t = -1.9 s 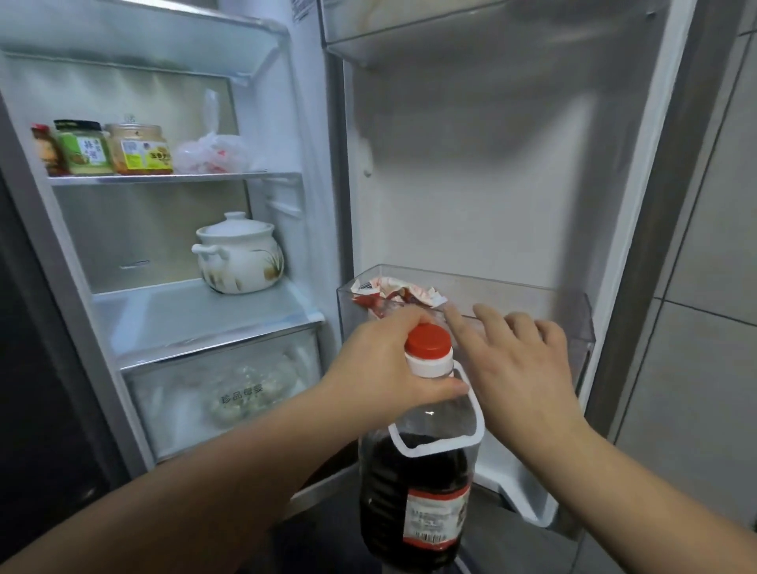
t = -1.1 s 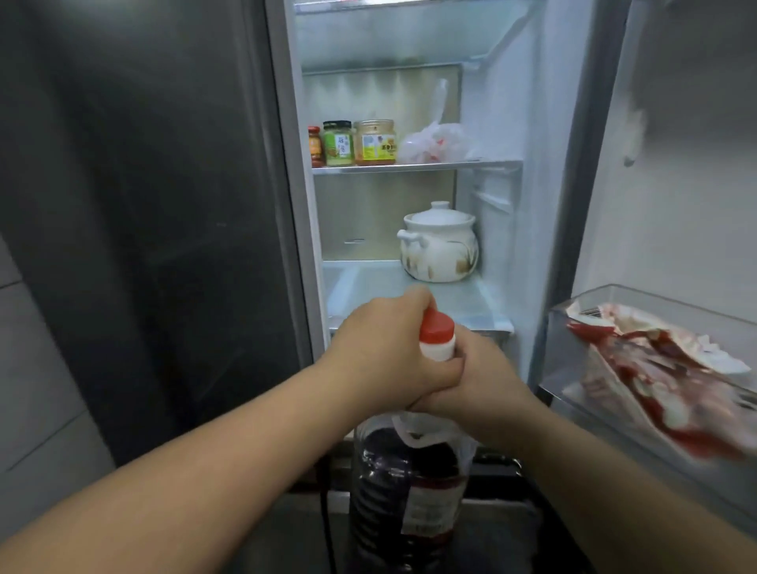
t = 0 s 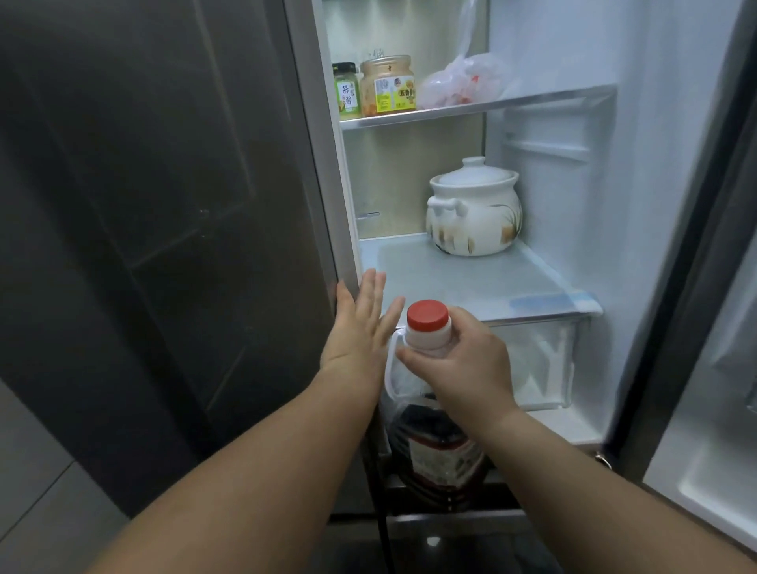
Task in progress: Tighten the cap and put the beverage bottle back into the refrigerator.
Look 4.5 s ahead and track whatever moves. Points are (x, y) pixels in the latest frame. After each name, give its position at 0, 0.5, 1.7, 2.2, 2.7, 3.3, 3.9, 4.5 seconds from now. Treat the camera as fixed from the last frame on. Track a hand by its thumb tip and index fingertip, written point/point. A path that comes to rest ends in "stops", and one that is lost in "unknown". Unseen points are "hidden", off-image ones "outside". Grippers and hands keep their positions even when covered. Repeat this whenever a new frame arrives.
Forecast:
plastic beverage bottle with red cap: (434, 414) (416, 429) outside (60, 519) hidden outside outside outside
left refrigerator door: (177, 225) (180, 244) outside outside hidden hidden hidden hidden
left hand: (380, 358)/(405, 288) (360, 383)/(394, 314) outside/(157, 485) outside outside outside outside outside
right hand: (393, 343)/(417, 321) (382, 357)/(408, 336) (308, 566)/(324, 510) outside unknown

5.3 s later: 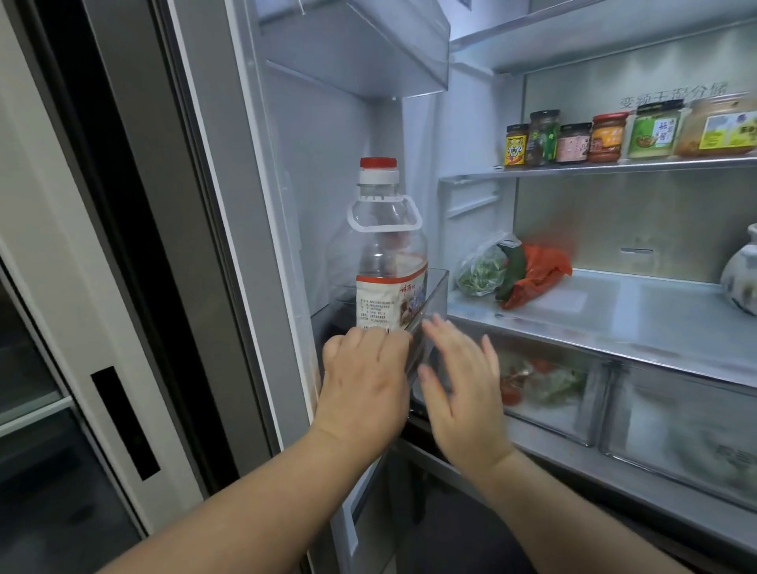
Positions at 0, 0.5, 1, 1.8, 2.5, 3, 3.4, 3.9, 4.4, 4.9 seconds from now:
left refrigerator door: (278, 237) (328, 221) (430, 243) (482, 252) (513, 252) (516, 250) (508, 319) stops
left hand: (393, 363)/(397, 356) (493, 421)/(502, 353) (485, 448)/(516, 385) (574, 454)/(621, 412) (621, 400)/(656, 358) (621, 397)/(656, 357) (632, 397)/(657, 352) outside unknown
right hand: (427, 365)/(424, 319) (441, 422)/(440, 364) (546, 415)/(567, 366) (514, 478)/(574, 435) (572, 438)/(597, 400) (573, 428)/(599, 396) (569, 431)/(600, 397) outside unknown

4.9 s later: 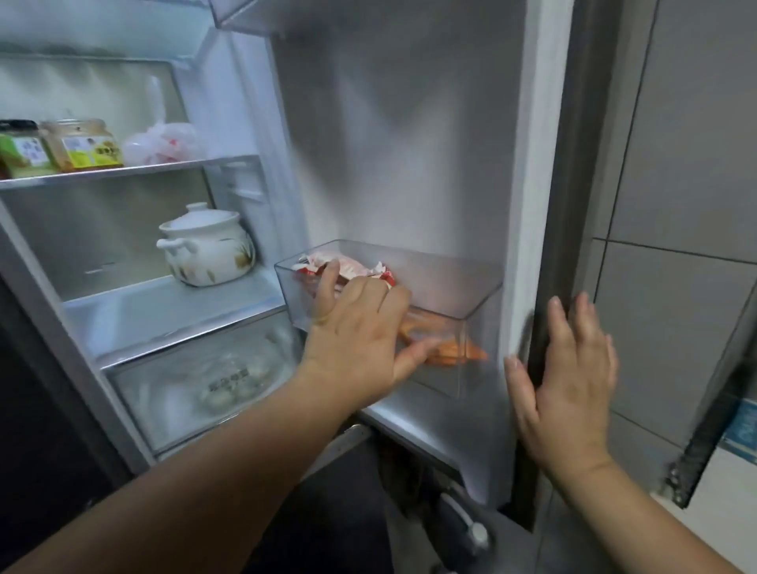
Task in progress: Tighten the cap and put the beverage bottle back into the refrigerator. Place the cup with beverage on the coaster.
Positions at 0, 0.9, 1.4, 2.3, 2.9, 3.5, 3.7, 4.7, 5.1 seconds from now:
right refrigerator door: (432, 201) (211, 332) (239, 342) (215, 357) (201, 373) hidden hidden hidden hidden
left hand: (429, 332)/(392, 306) (141, 512)/(80, 436) (124, 494)/(80, 456) (155, 541)/(151, 485) (240, 542)/(240, 468) outside unknown
right hand: (513, 353)/(555, 298) (180, 568)/(123, 503) (234, 492)/(237, 503) (205, 462)/(212, 479) (292, 546)/(306, 480) unknown

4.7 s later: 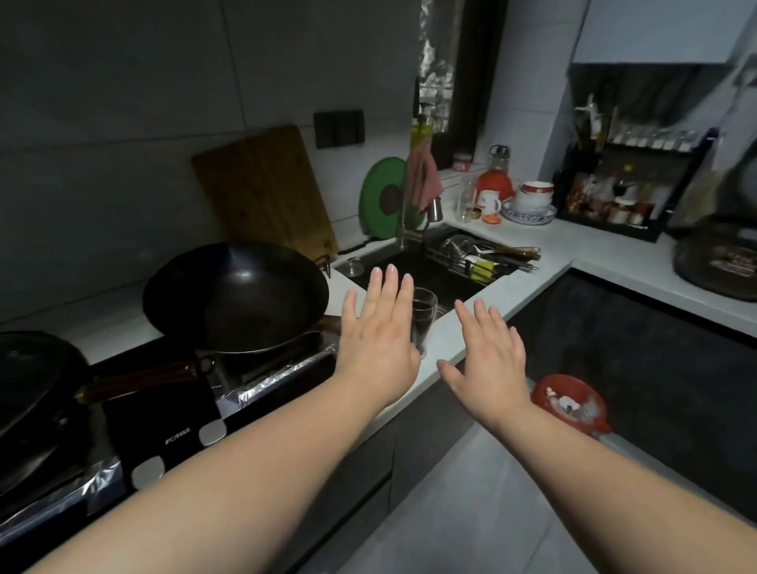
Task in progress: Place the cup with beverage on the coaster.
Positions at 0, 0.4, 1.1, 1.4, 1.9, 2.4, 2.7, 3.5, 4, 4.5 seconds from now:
glass mug of dark beverage: (421, 320) (421, 320) (409, 326) (410, 324) (429, 271) (394, 220) (285, 265) outside outside outside
left hand: (414, 333)/(406, 265) (467, 298)/(458, 253) (409, 322)/(392, 315) (402, 323)/(401, 325) (419, 269)/(416, 271) (372, 209)/(364, 209) (224, 256)/(210, 252) unknown
right hand: (437, 355)/(459, 297) (457, 314)/(462, 275) (426, 337)/(412, 297) (421, 338)/(410, 304) (441, 280)/(429, 247) (404, 228)/(395, 188) (280, 283)/(271, 222) unknown

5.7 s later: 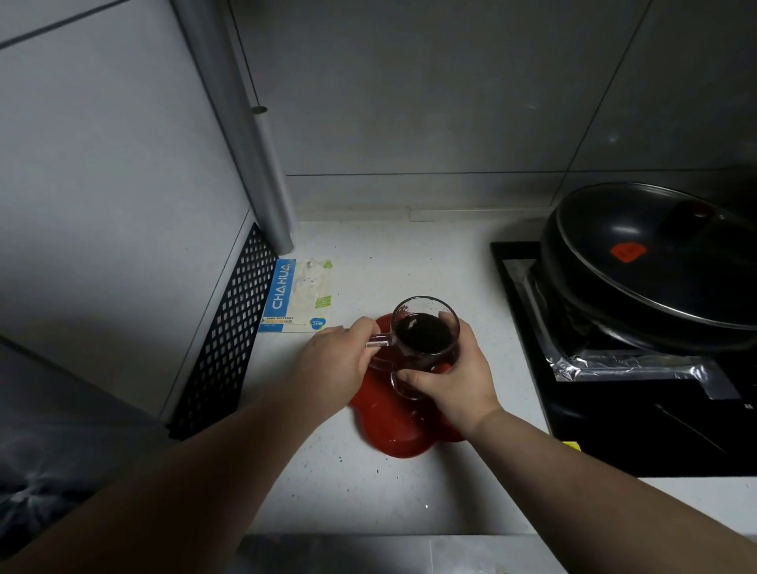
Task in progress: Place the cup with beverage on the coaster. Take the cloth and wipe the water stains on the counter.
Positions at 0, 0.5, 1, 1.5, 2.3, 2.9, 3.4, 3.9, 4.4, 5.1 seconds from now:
left hand: (376, 342)/(374, 332) (378, 351)/(375, 335) (458, 365)/(466, 286) outside unknown
right hand: (401, 380)/(431, 321) (397, 388)/(432, 320) (482, 359)/(515, 293) outside unknown

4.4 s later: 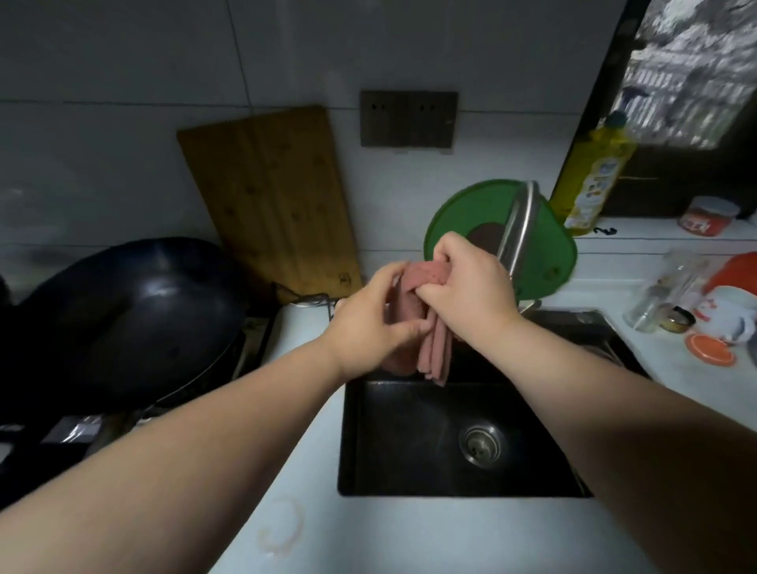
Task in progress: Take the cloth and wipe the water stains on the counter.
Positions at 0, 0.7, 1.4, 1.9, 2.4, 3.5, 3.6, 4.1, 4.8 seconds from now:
pink cloth: (423, 317) (227, 573) outside (113, 573) outside outside (239, 559) (307, 538) (227, 515)
left hand: (434, 320)/(413, 264) (182, 569)/(197, 561) outside outside outside outside/(187, 528) outside/(197, 526) outside/(194, 528) outside/(192, 532)
right hand: (422, 282)/(439, 270) (188, 556)/(167, 561) outside outside outside outside outside outside (175, 571)/(195, 537)

